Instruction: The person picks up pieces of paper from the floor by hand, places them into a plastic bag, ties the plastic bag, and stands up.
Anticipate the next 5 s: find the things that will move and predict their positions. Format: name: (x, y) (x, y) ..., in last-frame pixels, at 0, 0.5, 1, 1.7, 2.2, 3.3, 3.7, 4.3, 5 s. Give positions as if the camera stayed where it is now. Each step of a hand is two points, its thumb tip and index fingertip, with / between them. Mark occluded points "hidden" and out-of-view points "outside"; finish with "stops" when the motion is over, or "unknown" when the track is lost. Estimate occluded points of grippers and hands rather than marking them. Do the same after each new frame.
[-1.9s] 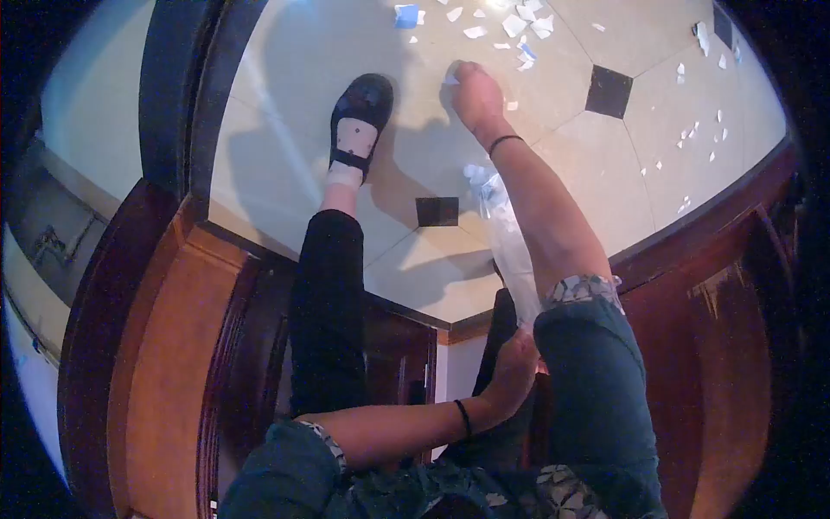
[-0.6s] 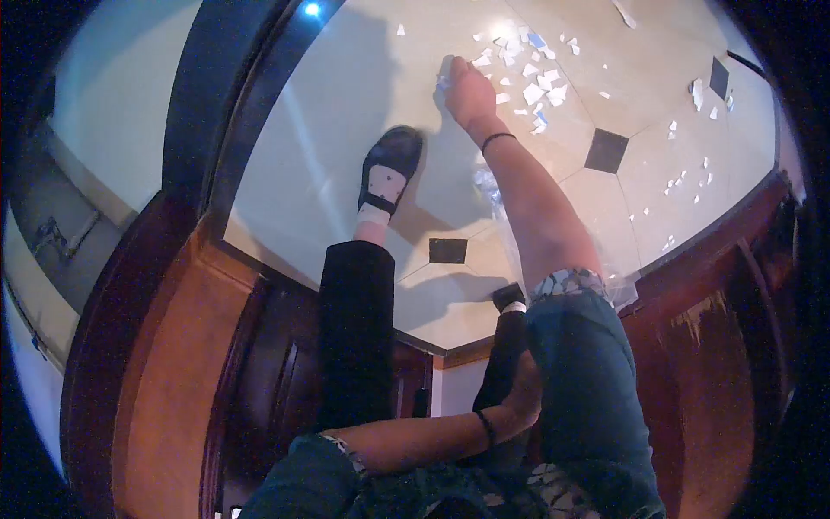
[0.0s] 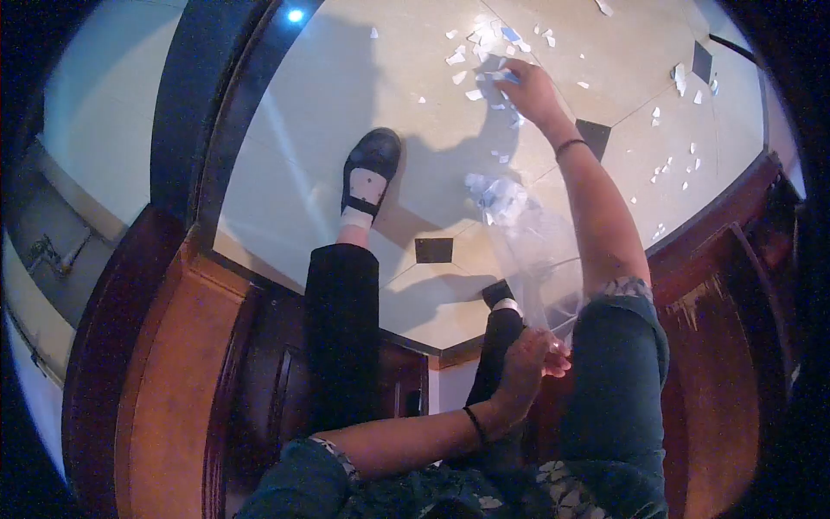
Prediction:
handful of white and blue paper scraps: (503, 75) (524, 82) (511, 88) (501, 93) (546, 90) (536, 84) (531, 88) (513, 90) (531, 100)
right hand: (497, 85)/(501, 73) (516, 93)/(534, 72) (510, 93)/(519, 82) (508, 96)/(507, 82) (549, 96)/(553, 82) (546, 97)/(544, 79) (541, 90)/(541, 78) (519, 96)/(518, 81) (532, 104)/(538, 98)

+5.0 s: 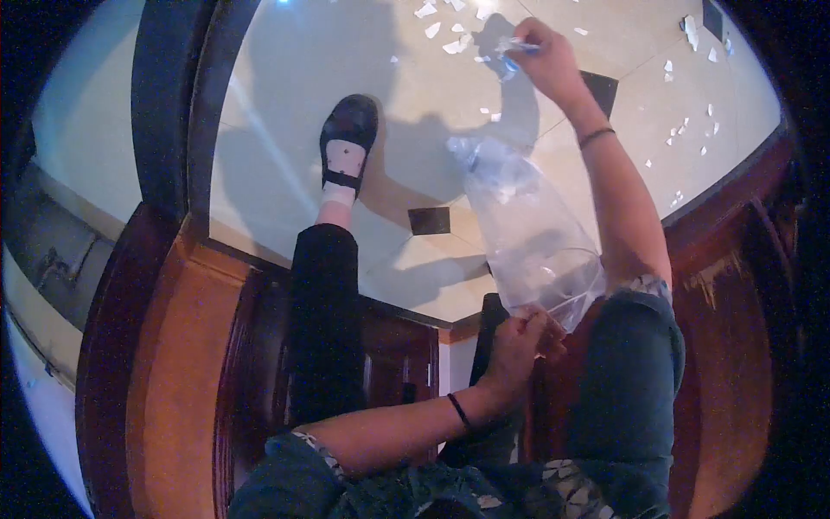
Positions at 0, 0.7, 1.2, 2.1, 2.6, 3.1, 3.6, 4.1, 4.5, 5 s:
clear plastic bag: (529, 231) (546, 238) (546, 240) (536, 230) (535, 232) (534, 227) (521, 226) (531, 235) (527, 254) (518, 244)
handful of small white and blue paper scraps: (508, 65) (508, 65) (508, 65) (512, 71) (522, 69) (520, 70) (521, 71) (514, 100) (498, 117) (495, 121)
left hand: (550, 314)/(558, 325) (551, 319)/(561, 324) (563, 342)/(565, 346) (563, 338)/(561, 341) (559, 340)/(556, 344) (559, 339)/(561, 342) (555, 339)/(557, 340) (553, 340)/(554, 349) (547, 347)/(549, 354) (545, 342)/(548, 351)
right hand: (516, 51)/(524, 44) (602, 297)/(613, 289) (525, 87)/(527, 61) (517, 78)/(519, 65) (526, 71)/(530, 65) (523, 78)/(533, 76) (520, 77)/(529, 77) (518, 106)/(517, 99) (505, 123)/(503, 114) (501, 127)/(505, 120)

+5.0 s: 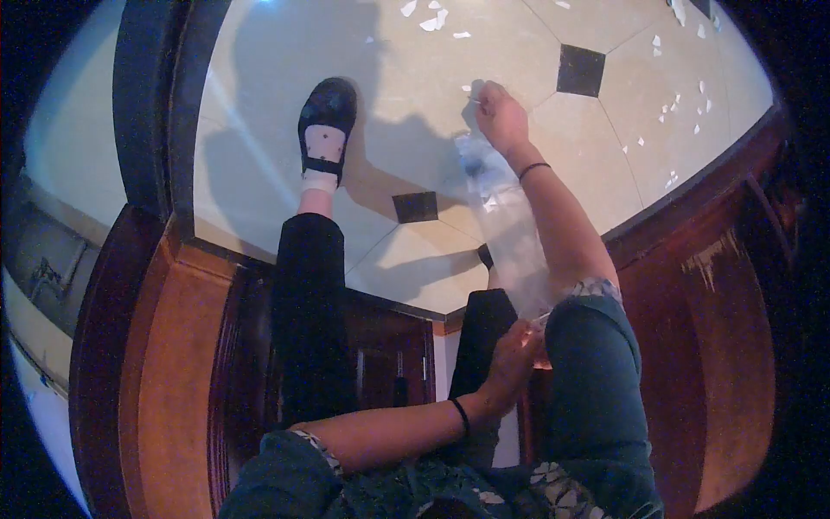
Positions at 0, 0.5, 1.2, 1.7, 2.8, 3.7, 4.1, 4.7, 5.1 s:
clear plastic bag: (507, 223) (504, 209) (502, 203) (504, 210) (512, 174) (525, 182) (516, 180) (537, 186) (523, 185)
handful of small white and blue paper scraps: (477, 99) (432, 26) (458, 33) (450, 31) outside outside outside outside outside
left hand: (541, 327)/(544, 337) (547, 321)/(554, 327) (551, 328)/(561, 323) (547, 326)/(553, 333) (567, 307)/(572, 313) stops
right hand: (485, 104)/(488, 97) (455, 28)/(441, 11) (467, 41)/(469, 30) (459, 35)/(450, 20) outside outside outside outside outside

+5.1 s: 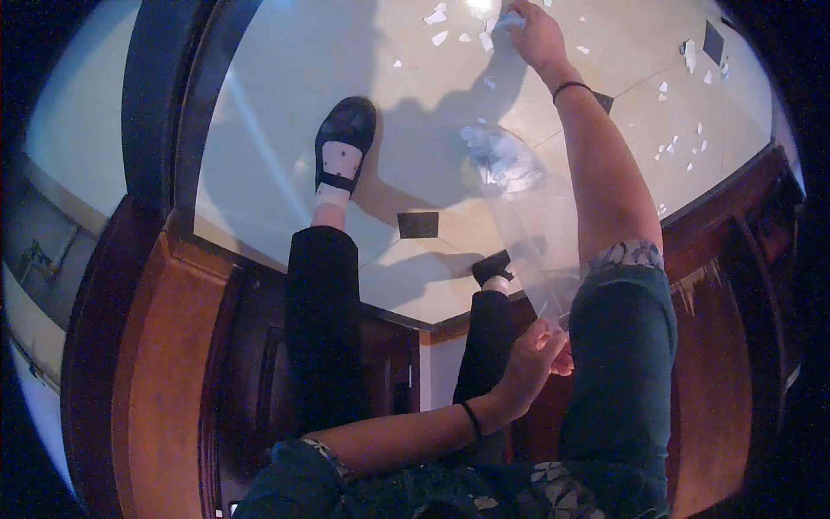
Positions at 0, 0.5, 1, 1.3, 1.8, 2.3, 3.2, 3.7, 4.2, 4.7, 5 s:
clear plastic bag: (532, 221) (530, 219) (529, 217) (531, 215) (520, 222) stops
handful of small white and blue paper scraps: (514, 21) (520, 36) (493, 28) (499, 38) (494, 46) (453, 47) (435, 26) (434, 32) (476, 13) (477, 17) (483, 22)
right hand: (520, 22)/(517, 7) (513, 38)/(522, 27) (501, 32)/(498, 15) (499, 44)/(505, 33) (494, 50)/(502, 41) (457, 53)/(457, 39) (443, 36)/(441, 22) (441, 36)/(435, 21) (477, 16)/(478, 2) (475, 21)/(481, 11) (476, 23)/(485, 15)

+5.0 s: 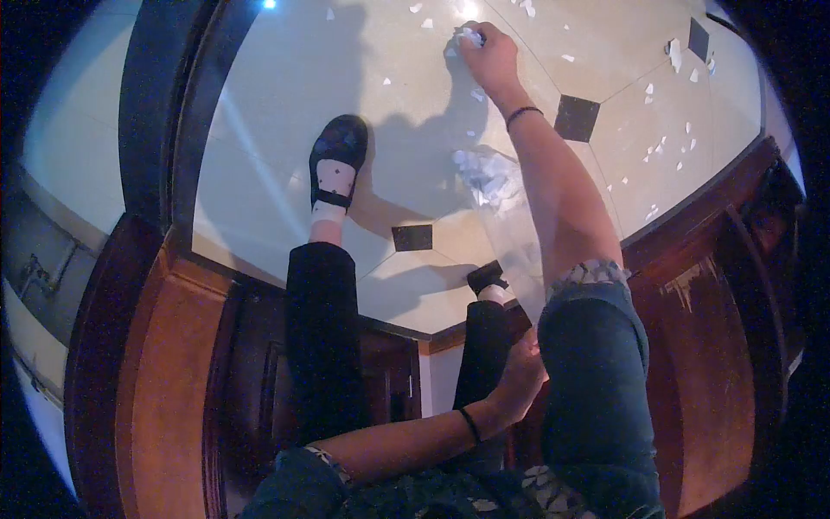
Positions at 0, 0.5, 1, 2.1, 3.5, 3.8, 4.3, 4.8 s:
clear plastic bag: (508, 227) (548, 241) (551, 247) hidden (594, 160) (618, 177) (620, 186) (615, 179)
handful of small white and blue paper scraps: (469, 36) (669, 269) hidden hidden hidden hidden hidden hidden
left hand: (553, 337)/(563, 335) (559, 329)/(565, 333) (556, 332)/(565, 337) (534, 360)/(538, 363) (647, 310)/(644, 305) (659, 298)/(658, 317) (649, 295)/(652, 312) (650, 288)/(653, 301)
right hand: (462, 37)/(471, 29) (653, 239)/(664, 241) (640, 281)/(644, 283) outside outside outside outside outside

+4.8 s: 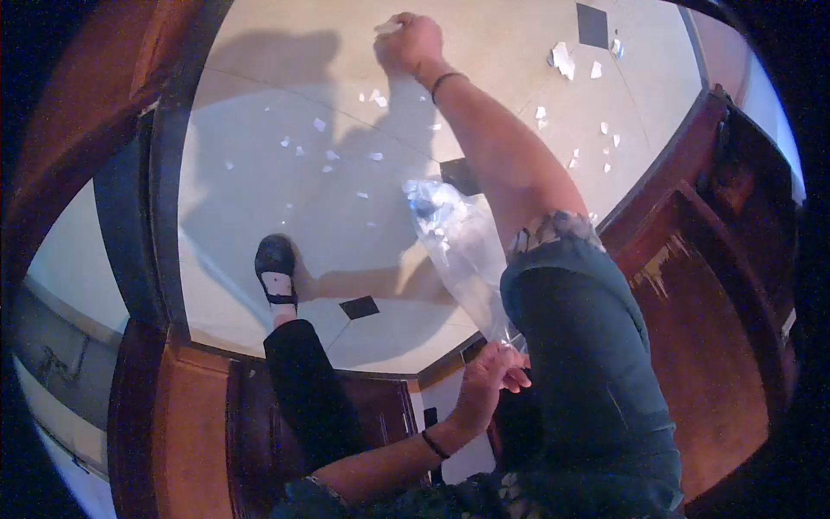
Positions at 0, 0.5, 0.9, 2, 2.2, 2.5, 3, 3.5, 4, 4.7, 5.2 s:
clear plastic bag: (464, 257) (503, 264) (499, 261) (502, 254) (507, 252) (506, 252) (500, 259) (485, 271) (453, 298) (454, 332) (481, 329)
long torn white paper strip: (388, 27) (550, 108) (541, 106) (560, 63) (551, 64) (557, 79) (560, 142) (539, 332) hidden hidden hidden
large torn white paper piece: (562, 60) (562, 60) (562, 60) (557, 53) (550, 59) (557, 77) (562, 138) (541, 333) hidden hidden hidden
left hand: (509, 349)/(521, 357) (516, 352)/(525, 357) (522, 350)/(531, 356) (524, 336)/(534, 344) (532, 329)/(540, 336) (528, 326)/(536, 334) (511, 337)/(520, 341) (488, 346)/(496, 354) (480, 388)/(485, 394) (458, 401)/(453, 404) (474, 398)/(471, 401)
right hand: (393, 33)/(397, 26) (542, 109)/(547, 108) (536, 112)/(543, 108) (557, 63)/(567, 61) (548, 46)/(543, 45) (559, 64)/(568, 61) (557, 147)/(572, 132) (530, 328)/(543, 317) (491, 248)/(493, 244) (543, 357)/(542, 356) (516, 374)/(512, 377)

